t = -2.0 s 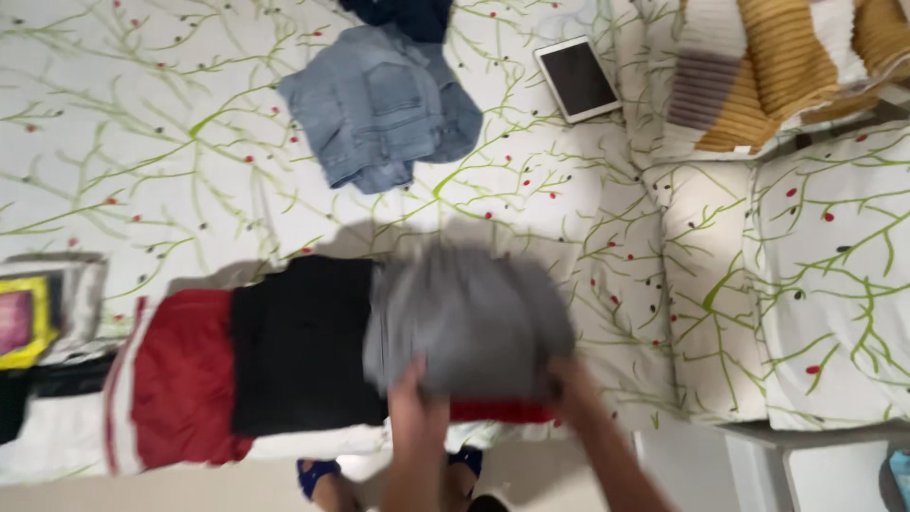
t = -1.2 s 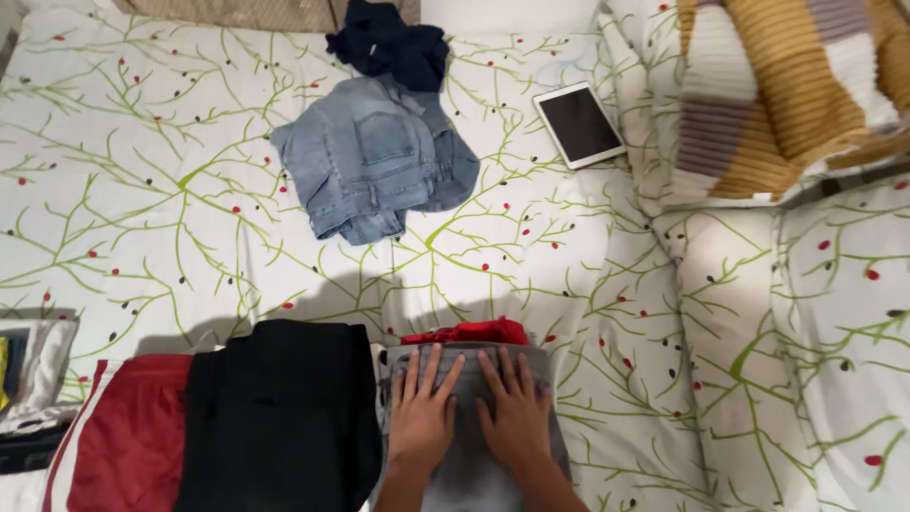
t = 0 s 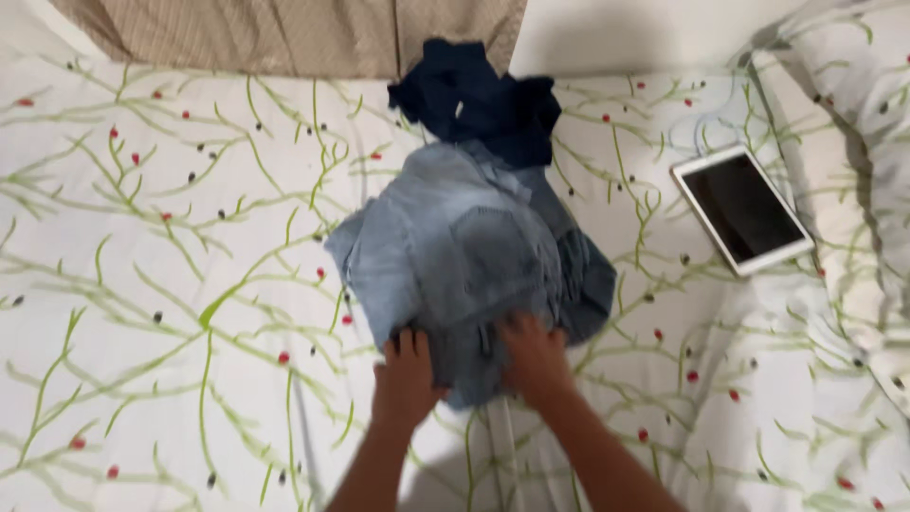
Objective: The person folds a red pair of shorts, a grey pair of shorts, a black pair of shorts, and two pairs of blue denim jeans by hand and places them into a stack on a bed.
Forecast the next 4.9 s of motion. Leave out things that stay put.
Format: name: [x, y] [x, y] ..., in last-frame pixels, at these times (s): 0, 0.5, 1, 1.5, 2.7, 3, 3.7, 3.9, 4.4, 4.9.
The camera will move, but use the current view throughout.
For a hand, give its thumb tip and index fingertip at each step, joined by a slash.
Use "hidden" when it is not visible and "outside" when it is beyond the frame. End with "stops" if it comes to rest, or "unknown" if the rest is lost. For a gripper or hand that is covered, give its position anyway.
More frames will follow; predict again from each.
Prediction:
light blue denim shorts: [448, 256] [452, 245] [505, 365] outside outside hidden hidden hidden hidden outside
left hand: [448, 388]/[424, 336] [409, 329]/[404, 294] [275, 346]/[276, 308] outside outside unknown
right hand: [505, 377]/[499, 322] [514, 318]/[521, 304] [715, 268]/[700, 219] [765, 328]/[788, 289] outside outside unknown

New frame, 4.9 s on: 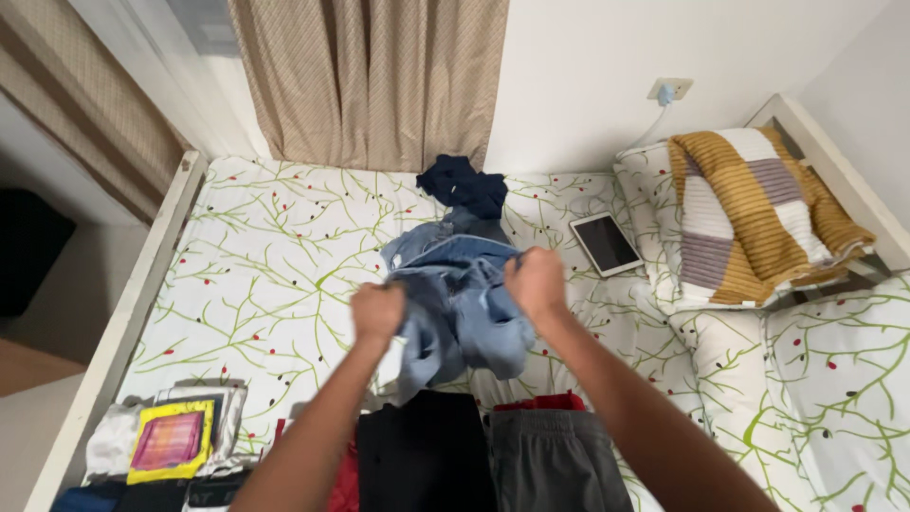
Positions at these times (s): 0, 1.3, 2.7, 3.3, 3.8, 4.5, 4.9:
light blue denim shorts: [458, 316] [435, 319] [452, 392] [432, 359] [433, 473] [429, 469] [425, 434]
left hand: [396, 279]/[387, 300] [404, 248]/[390, 216] [411, 404]/[418, 367] [389, 373]/[395, 337] outside outside/[428, 488] [419, 410]/[419, 399]
right hand: [508, 257]/[522, 269] [473, 321]/[462, 291] [481, 397]/[476, 358] [491, 371]/[460, 330] outside/[452, 506] outside/[453, 485] [469, 411]/[470, 403]

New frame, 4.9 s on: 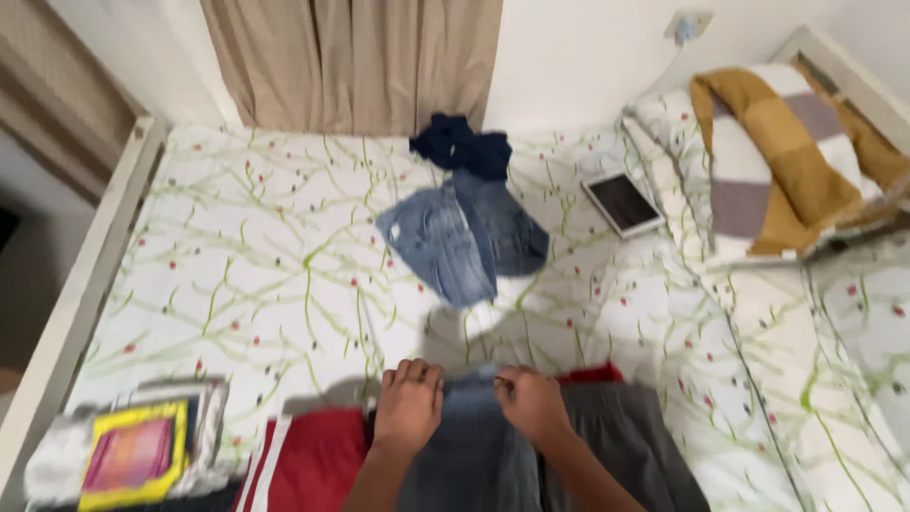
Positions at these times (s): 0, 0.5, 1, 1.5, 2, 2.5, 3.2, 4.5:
ripped blue denim shorts: [441, 245] [441, 245] [439, 230] [431, 241] [428, 281] [420, 309] [396, 299] [427, 289]
left hand: [439, 386]/[438, 373] [432, 284]/[431, 278] [446, 271]/[439, 265] [425, 285]/[401, 272] [422, 314]/[417, 316] [369, 257]/[384, 222] [268, 264]/[290, 271] [307, 245]/[326, 226]
right hand: [499, 382]/[498, 374] [506, 290]/[507, 288] [476, 292]/[490, 276] [435, 345]/[434, 344] [459, 330]/[464, 340] [479, 338]/[480, 339] [532, 277]/[556, 268] [552, 232]/[549, 218]

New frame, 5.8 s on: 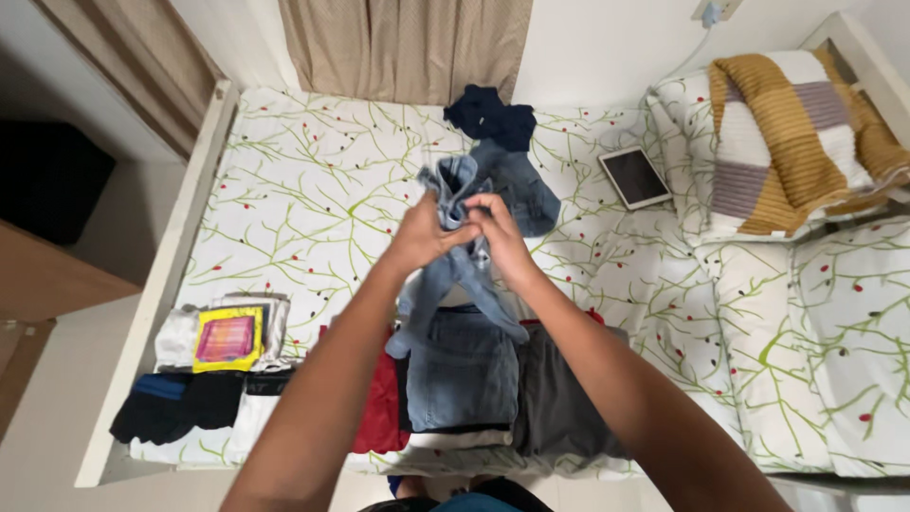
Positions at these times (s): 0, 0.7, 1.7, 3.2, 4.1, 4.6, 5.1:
ripped blue denim shorts: [455, 249] [472, 230] [476, 307] [472, 366] [471, 344] stops
left hand: [475, 229]/[445, 208] [449, 173]/[467, 152] [428, 300]/[440, 248] [469, 350]/[465, 304] [471, 239]/[467, 230] [472, 246]/[479, 245] [487, 205]/[487, 195]
right hand: [472, 217]/[469, 203] [509, 275]/[495, 230] [514, 274]/[531, 273] [478, 333]/[487, 300] [525, 262]/[528, 234] [539, 246]/[536, 236] [531, 223]/[543, 202]

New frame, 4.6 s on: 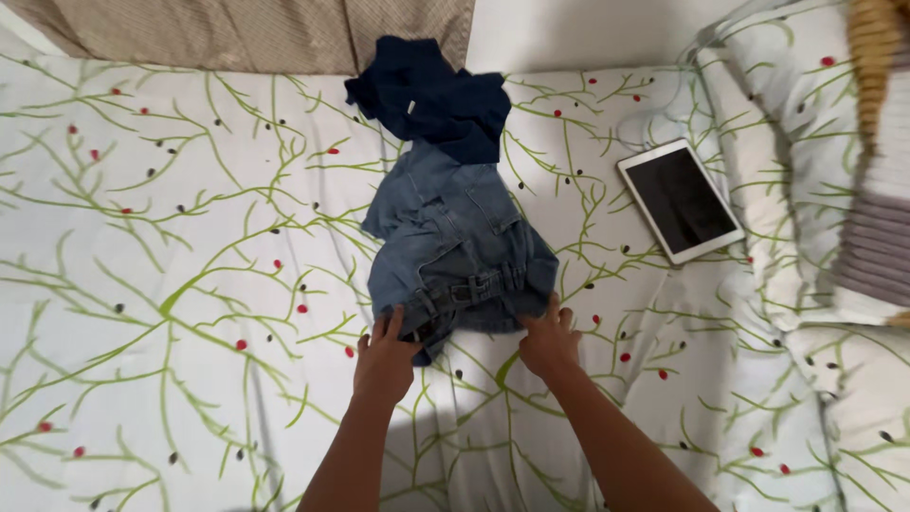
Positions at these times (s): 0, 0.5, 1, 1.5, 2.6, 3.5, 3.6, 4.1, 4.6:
elastic-waist blue jeans: [455, 249] [459, 254] [427, 367] outside outside outside outside outside outside
left hand: [407, 361]/[421, 352] [426, 301]/[426, 279] [329, 337]/[300, 298] outside outside outside outside outside outside
right hand: [527, 344]/[521, 319] [512, 308]/[531, 267] [537, 332]/[536, 306] [388, 461]/[383, 350] outside/[596, 465] outside outside outside/[489, 463] unknown

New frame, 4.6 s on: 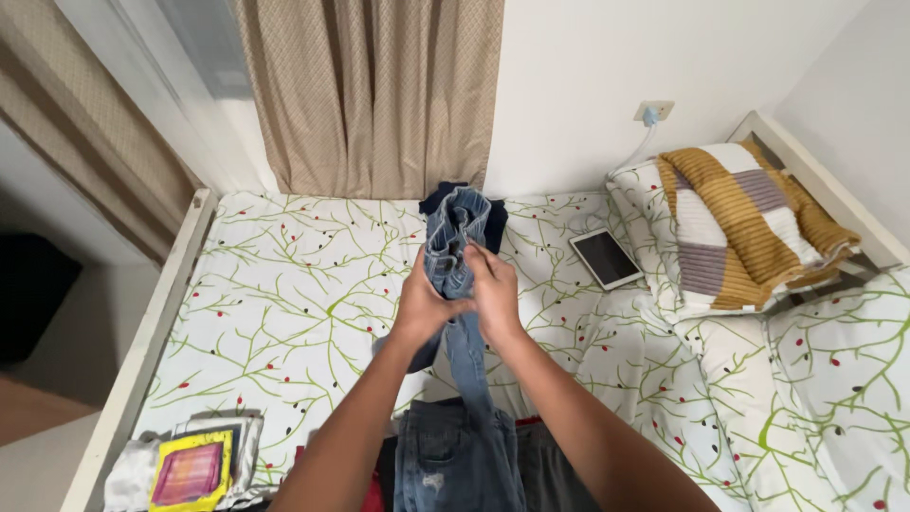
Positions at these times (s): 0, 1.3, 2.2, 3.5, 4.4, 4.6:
elastic-waist blue jeans: [458, 292] [446, 351] [460, 380] [615, 429] [602, 480] [598, 470]
left hand: [475, 306]/[448, 248] [368, 252]/[422, 268] [419, 387]/[418, 359] outside/[609, 462] [595, 481]/[592, 443] [585, 450]/[578, 427]
right hand: [470, 250]/[460, 241] [484, 356]/[465, 330] [503, 404]/[489, 345] [697, 482]/[662, 443] [599, 479]/[596, 437] [592, 453]/[593, 422]

